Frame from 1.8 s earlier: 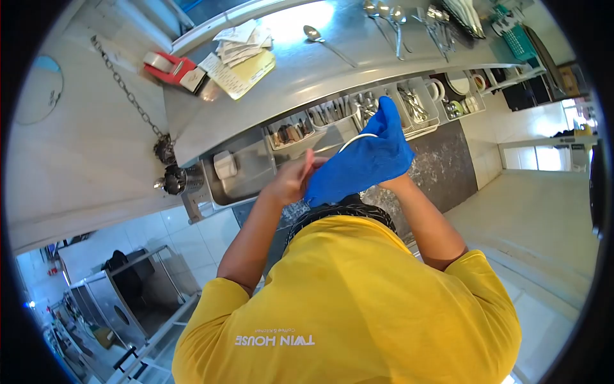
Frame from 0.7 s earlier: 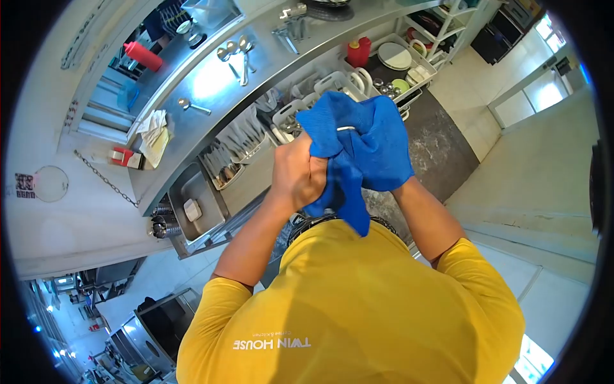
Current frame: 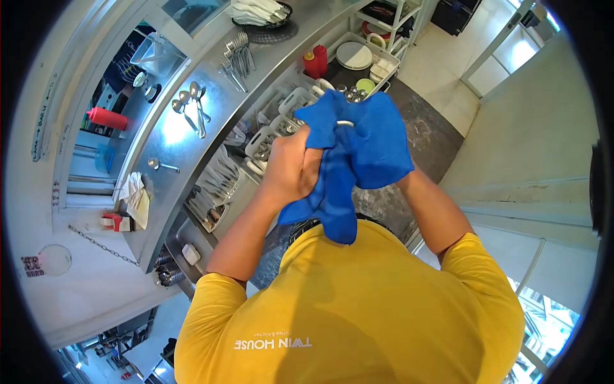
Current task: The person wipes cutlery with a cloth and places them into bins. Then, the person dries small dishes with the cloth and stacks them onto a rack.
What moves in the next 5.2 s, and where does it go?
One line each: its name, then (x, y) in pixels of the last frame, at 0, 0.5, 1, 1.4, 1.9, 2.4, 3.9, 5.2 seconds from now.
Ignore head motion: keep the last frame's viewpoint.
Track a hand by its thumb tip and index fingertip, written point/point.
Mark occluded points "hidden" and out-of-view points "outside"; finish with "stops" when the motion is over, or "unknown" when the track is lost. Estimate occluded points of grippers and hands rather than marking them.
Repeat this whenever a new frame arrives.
blue cloth: (350, 154) (338, 111) (371, 69) (407, 68) (427, 96) (440, 101) (238, 189) (199, 218)
small round white dish: (344, 128) (341, 96) (363, 69) (386, 74) (368, 70) (367, 80) hidden hidden
white rectangular divided sauce dish: (191, 253) (191, 253) (191, 253) (191, 253) hidden hidden (188, 253) (208, 228)
left hand: (323, 143)/(320, 140) (314, 108)/(320, 104) (324, 64)/(322, 58) (388, 61)/(388, 62) (363, 63)/(361, 67) (359, 75)/(357, 73) (195, 253)/(189, 261) (199, 237)/(209, 226)
right hand: (336, 146)/(335, 131) (327, 100)/(335, 91) (365, 63)/(369, 52) (397, 66)/(397, 56) (427, 95)/(426, 93) (443, 91)/(438, 88) (228, 170)/(223, 164) (194, 220)/(188, 213)

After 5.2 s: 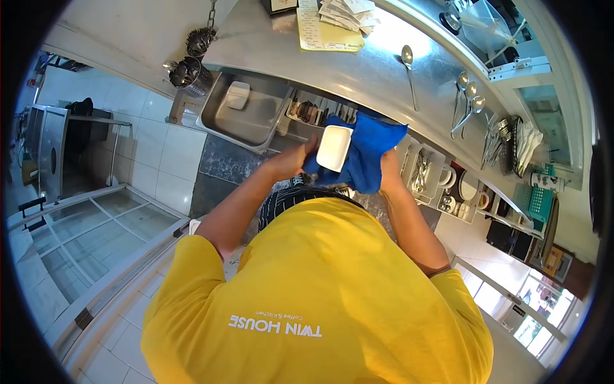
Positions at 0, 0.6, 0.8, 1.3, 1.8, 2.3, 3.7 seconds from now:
blue cloth: (366, 152) (344, 130) (328, 128) (304, 115) (322, 119) (345, 115) (461, 236)
white rectangular divided sauce dish: (334, 148) (313, 117) (290, 110) (260, 109) (278, 125) (312, 76) (494, 220)
left hand: (312, 134)/(324, 136) (313, 141)/(305, 107) (296, 125)/(295, 101) (275, 113)/(265, 77) (296, 125)/(297, 116) (307, 97)/(308, 86) (475, 192)/(475, 187)
right hand: (362, 145)/(360, 126) (333, 126)/(338, 108) (308, 127)/(308, 101) (293, 130)/(296, 80) (309, 123)/(302, 100) (335, 104)/(339, 75) (467, 230)/(470, 220)

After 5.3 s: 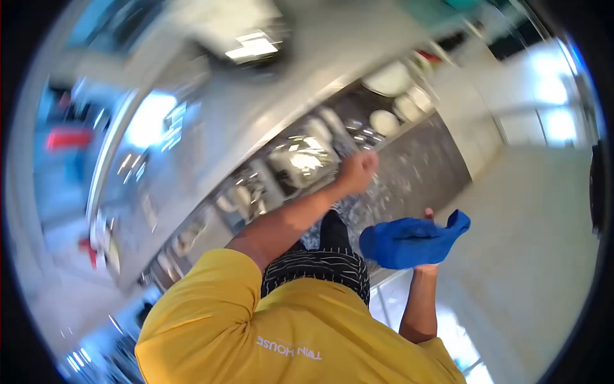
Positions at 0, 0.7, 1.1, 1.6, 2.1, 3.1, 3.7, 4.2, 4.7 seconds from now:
blue cloth: (411, 242) (189, 291) (173, 309) (153, 320) (170, 298) (155, 326) (145, 335) (150, 326) (161, 335)
white rectangular divided sauce dish: hidden (163, 259) (167, 253) (169, 256) (177, 289) (151, 293) (151, 301) (139, 278) (170, 295)
left hand: (375, 163)/(372, 161) (161, 270)/(159, 271) (164, 267)/(161, 270) (152, 269)/(162, 265) (167, 317)/(153, 301) (152, 331)/(140, 322) (140, 335)/(136, 331) (135, 317)/(129, 314) (157, 322)/(148, 319)
right hand: (430, 231)/(420, 213) (181, 282)/(179, 279) (164, 305)/(164, 298) (145, 316)/(143, 307) (167, 303)/(164, 290) (140, 315)/(137, 305) (143, 328)/(130, 321) (141, 318)/(128, 307) (156, 342)/(144, 333)

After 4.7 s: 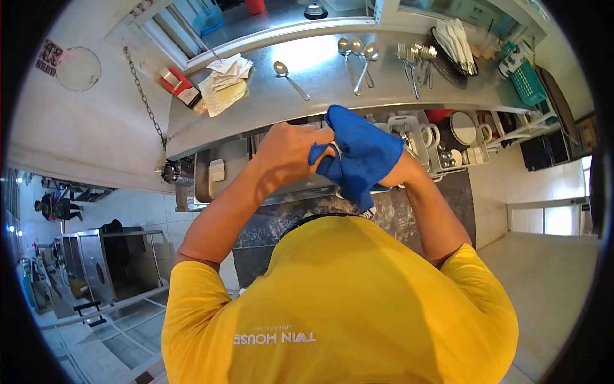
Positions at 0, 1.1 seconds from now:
blue cloth: (359, 156) (415, 168)
white rectangular divided sauce dish: (334, 150) (403, 149)
left hand: (332, 152)/(327, 140) (376, 138)/(381, 127)
right hand: (340, 162)/(344, 136) (415, 159)/(425, 141)

